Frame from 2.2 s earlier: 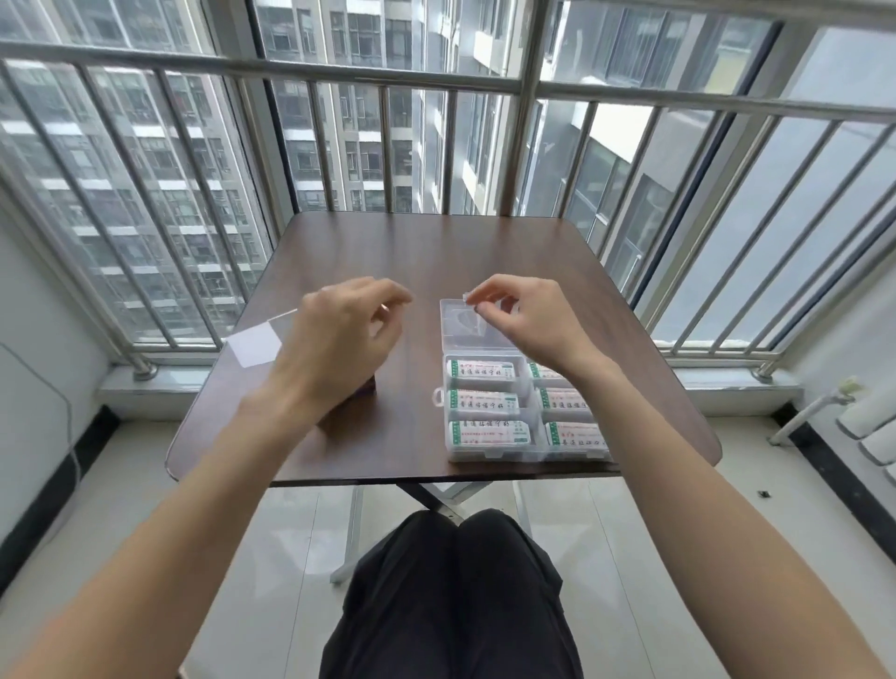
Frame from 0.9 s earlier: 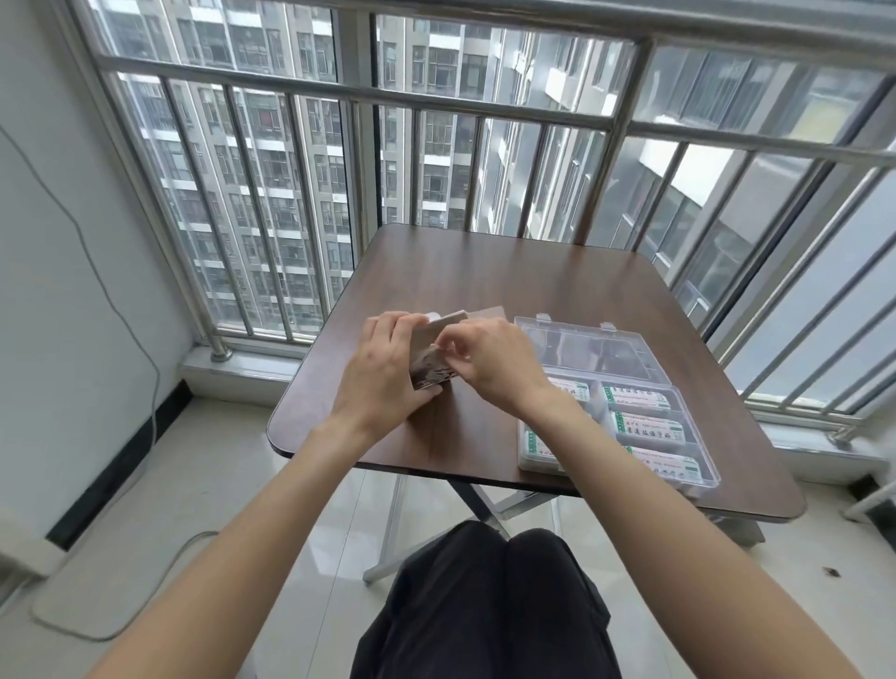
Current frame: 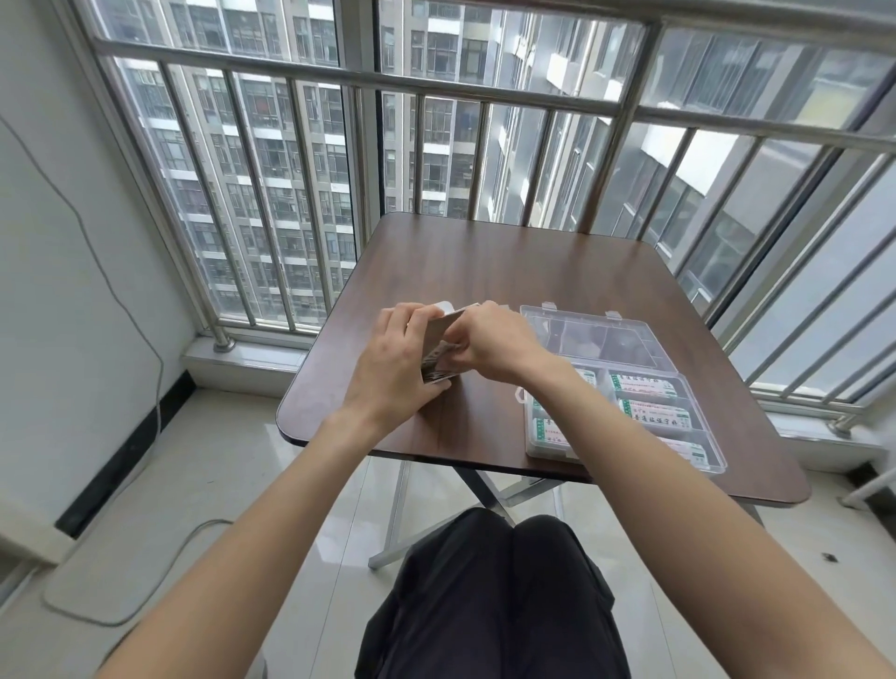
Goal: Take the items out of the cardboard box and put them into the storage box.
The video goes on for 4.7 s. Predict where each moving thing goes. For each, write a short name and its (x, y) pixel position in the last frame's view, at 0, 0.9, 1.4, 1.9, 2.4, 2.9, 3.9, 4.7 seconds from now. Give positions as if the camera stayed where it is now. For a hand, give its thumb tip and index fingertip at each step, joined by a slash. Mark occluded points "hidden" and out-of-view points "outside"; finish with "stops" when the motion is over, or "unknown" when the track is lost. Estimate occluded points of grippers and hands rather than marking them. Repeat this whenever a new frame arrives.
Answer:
small bunch of wrapped bandages: hidden (513, 279) (574, 338) (589, 350) (574, 354) (567, 394) (564, 399) (566, 405)
left hand: (443, 381)/(436, 312) (459, 310)/(428, 238) (552, 340)/(557, 334) (562, 355)/(564, 355) (562, 324)/(577, 347) (565, 382)/(557, 374) (565, 392)/(562, 380) (565, 393)/(567, 383)
right hand: (448, 355)/(470, 357) (537, 292)/(534, 288) (614, 359)/(605, 338) (653, 330)/(650, 331) (590, 349)/(601, 346) (577, 389)/(586, 389) (586, 383)/(570, 381) (604, 385)/(581, 384)

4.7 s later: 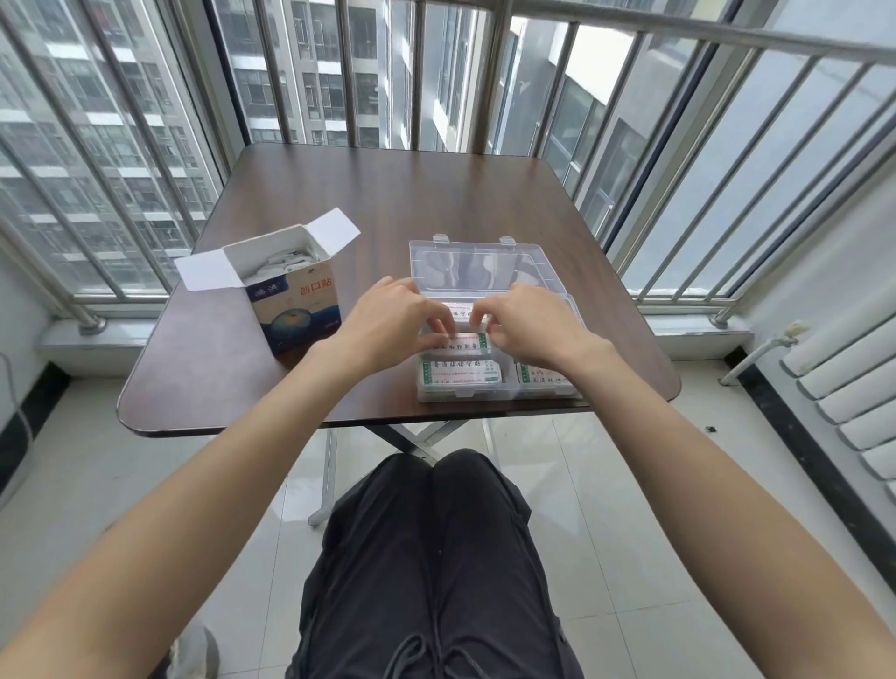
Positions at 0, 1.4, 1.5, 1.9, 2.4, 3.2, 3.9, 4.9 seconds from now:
blue and tan cardboard box: (287, 291) (298, 296) (296, 291) (302, 295) (313, 293) (307, 299) (289, 293) (289, 293)
bunch of wrapped bandages: hidden hidden hidden hidden (303, 272) (280, 197) (444, 248) (466, 310)
left hand: (452, 332)/(456, 321) (284, 312)/(249, 237) (289, 318)/(257, 242) (295, 323)/(261, 245) (290, 320)/(258, 240) (291, 307)/(229, 199) (422, 244)/(416, 216) (447, 307)/(442, 285)
right hand: (491, 317)/(471, 320) (295, 247)/(287, 244) (301, 254)/(286, 252) (304, 253)/(296, 254) (290, 238)/(297, 235) (311, 191)/(308, 184) (474, 252)/(481, 228) (568, 311)/(565, 309)

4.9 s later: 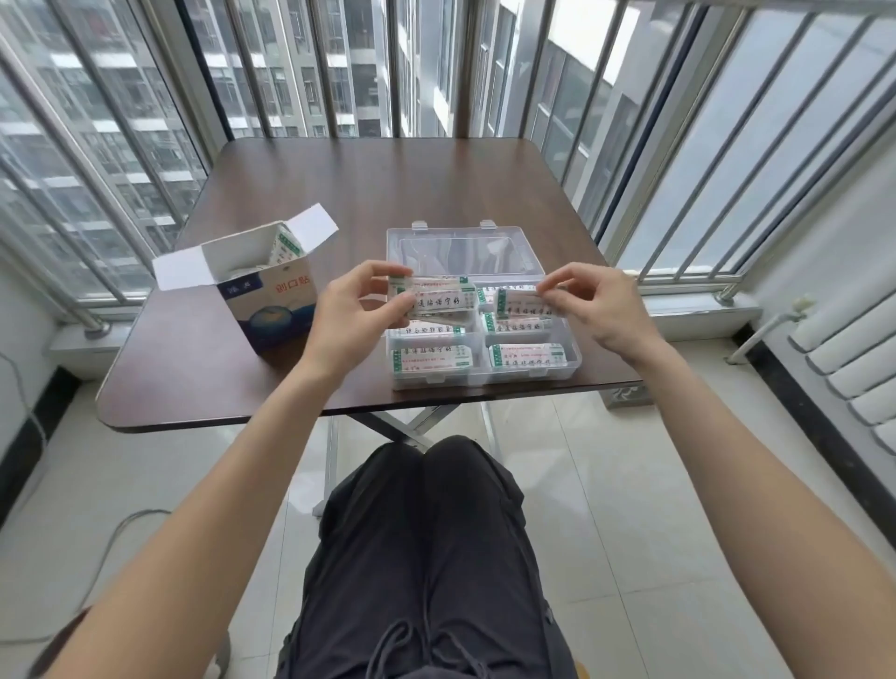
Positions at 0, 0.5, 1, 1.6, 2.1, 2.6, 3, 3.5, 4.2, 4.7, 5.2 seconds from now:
bunch of wrapped bandages: (434, 295) (448, 304) (434, 299) (412, 292) (412, 275) (431, 286) (428, 287) (422, 265) (435, 302) (435, 315) (435, 323)
single wrapped bandage: hidden hidden hidden (451, 276) (468, 283) (485, 289) (499, 294) hidden hidden hidden hidden
left hand: (413, 293)/(408, 271) (433, 300)/(428, 277) (421, 297)/(410, 272) (398, 280)/(390, 275) (389, 269)/(382, 266) (405, 280)/(398, 277) (412, 285)/(404, 281) (394, 262)/(386, 259) (428, 311)/(417, 310) (432, 313)/(423, 302) (429, 318)/(426, 314)
right hand: (541, 292)/(536, 290) (523, 292)/(519, 292) (443, 289)/(453, 281) (468, 281)/(471, 282) (445, 299)/(440, 288) (470, 278)/(466, 287) (519, 246)/(507, 259) (453, 301)/(462, 294) (436, 303)/(440, 289) (442, 306)/(446, 305) (444, 318)/(446, 318)

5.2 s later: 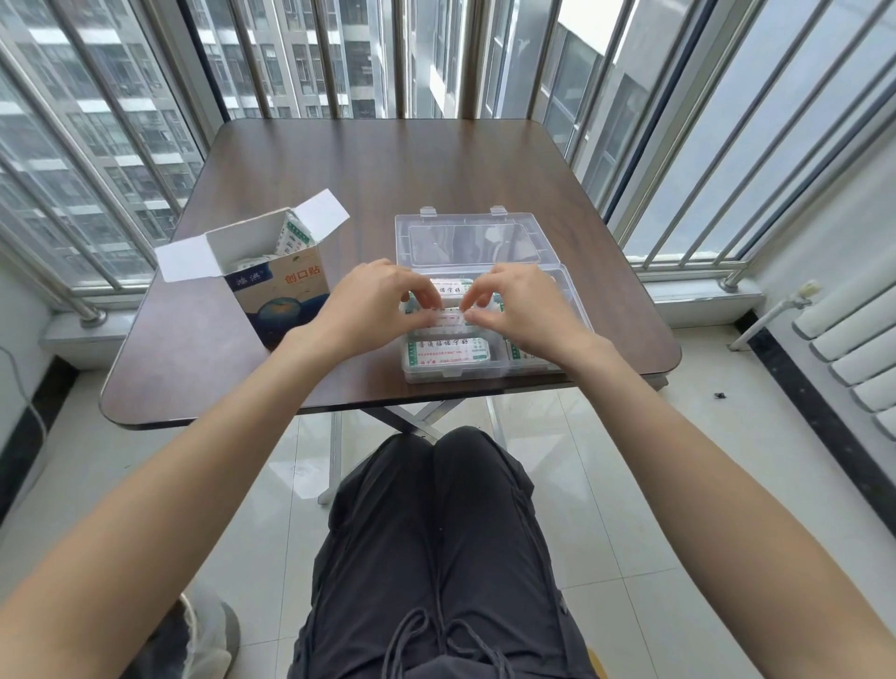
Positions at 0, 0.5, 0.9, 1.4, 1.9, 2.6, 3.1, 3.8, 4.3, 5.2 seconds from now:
blue and tan cardboard box: (270, 279) (270, 279) (270, 279) (270, 279) (247, 252) (257, 265) (256, 279) (248, 283) stops
bunch of wrapped bandages: hidden hidden hidden hidden hidden hidden (240, 237) (299, 205) (422, 257) (410, 259)
left hand: (444, 311)/(440, 306) (436, 306)/(431, 301) (433, 306)/(431, 299) (347, 254)/(348, 233) (264, 290)/(212, 217) (274, 312)/(230, 229) (261, 302)/(202, 228) (252, 204)/(205, 127) (423, 260)/(424, 266) (424, 282)/(420, 261)
right hand: (459, 310)/(460, 309) (475, 293)/(466, 294) (486, 296)/(465, 296) (431, 235)/(407, 235) (281, 239)/(285, 220) (282, 271)/(259, 271) (266, 192)/(265, 193) (343, 199)/(332, 194) (442, 221)/(458, 202) (427, 274)/(437, 268)

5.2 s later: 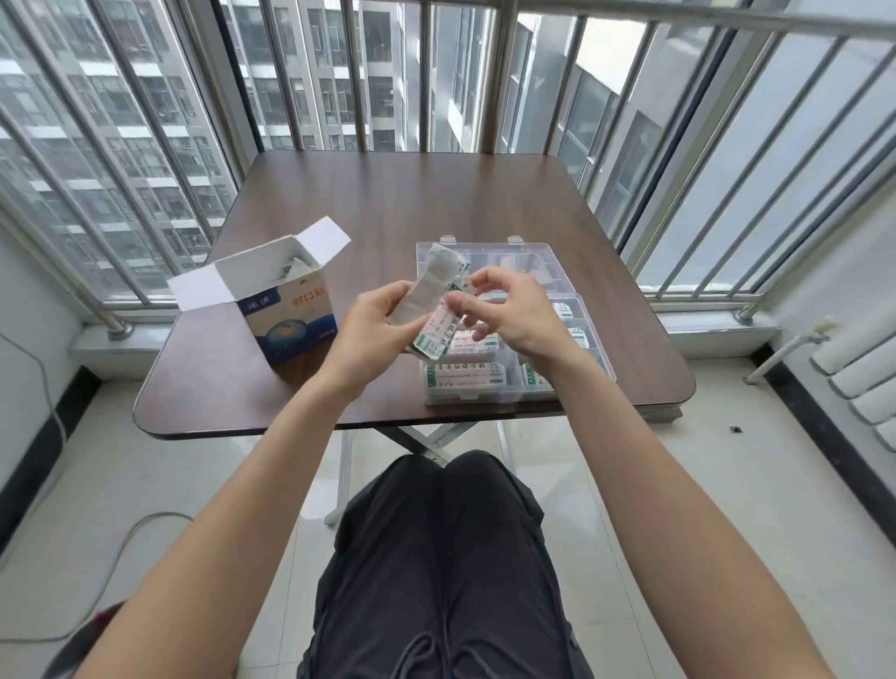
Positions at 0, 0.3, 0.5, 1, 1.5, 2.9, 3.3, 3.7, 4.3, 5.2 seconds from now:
bunch of wrapped bandages: (433, 284) (405, 283) (380, 292) (392, 296) (439, 296) (470, 294) (463, 279) (460, 294) (464, 306) (457, 310)
single wrapped bandage: (440, 328) (463, 315) (476, 278) hidden hidden hidden hidden hidden hidden hidden
left hand: (445, 307)/(442, 286) (395, 296)/(407, 293) (372, 304)/(381, 304) (391, 308)/(393, 304) (428, 301)/(438, 299) (456, 287)/(460, 285) (466, 305)/(460, 255) (457, 312)/(456, 298) (454, 309)/(456, 294) (445, 307)/(437, 295)
right hand: (448, 299)/(458, 293) (479, 293)/(477, 273) (499, 280)/(505, 276) (463, 303)/(466, 302) (444, 284)/(437, 256) (503, 256)/(491, 268) (485, 289)/(483, 271) (483, 283)/(484, 283) (473, 304)/(470, 289) (465, 307)/(469, 298)

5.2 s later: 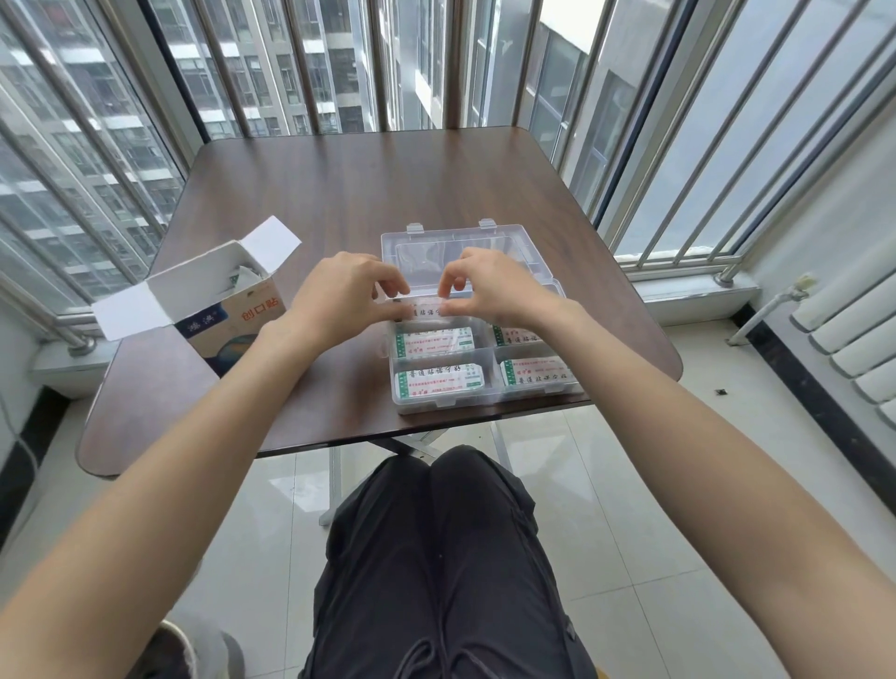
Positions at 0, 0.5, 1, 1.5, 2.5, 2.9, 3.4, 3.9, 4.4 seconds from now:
blue and tan cardboard box: (224, 308) (224, 308) (224, 308) (224, 308) (224, 308) (224, 308) (216, 303) (209, 297) (229, 324)
left hand: (414, 305)/(406, 293) (412, 295)/(407, 279) (406, 300)/(404, 289) (408, 297)/(414, 292) (423, 296)/(425, 286) (384, 269)/(384, 253) (235, 333)/(169, 258) (230, 327)/(186, 253) (251, 366)/(205, 278)
right hand: (436, 304)/(440, 293) (456, 294)/(453, 294) (457, 289)/(451, 291) (478, 280)/(446, 283) (474, 283)/(446, 293) (439, 238)/(420, 243) (245, 278)/(234, 270) (233, 300)/(233, 270) (256, 303)/(258, 298)

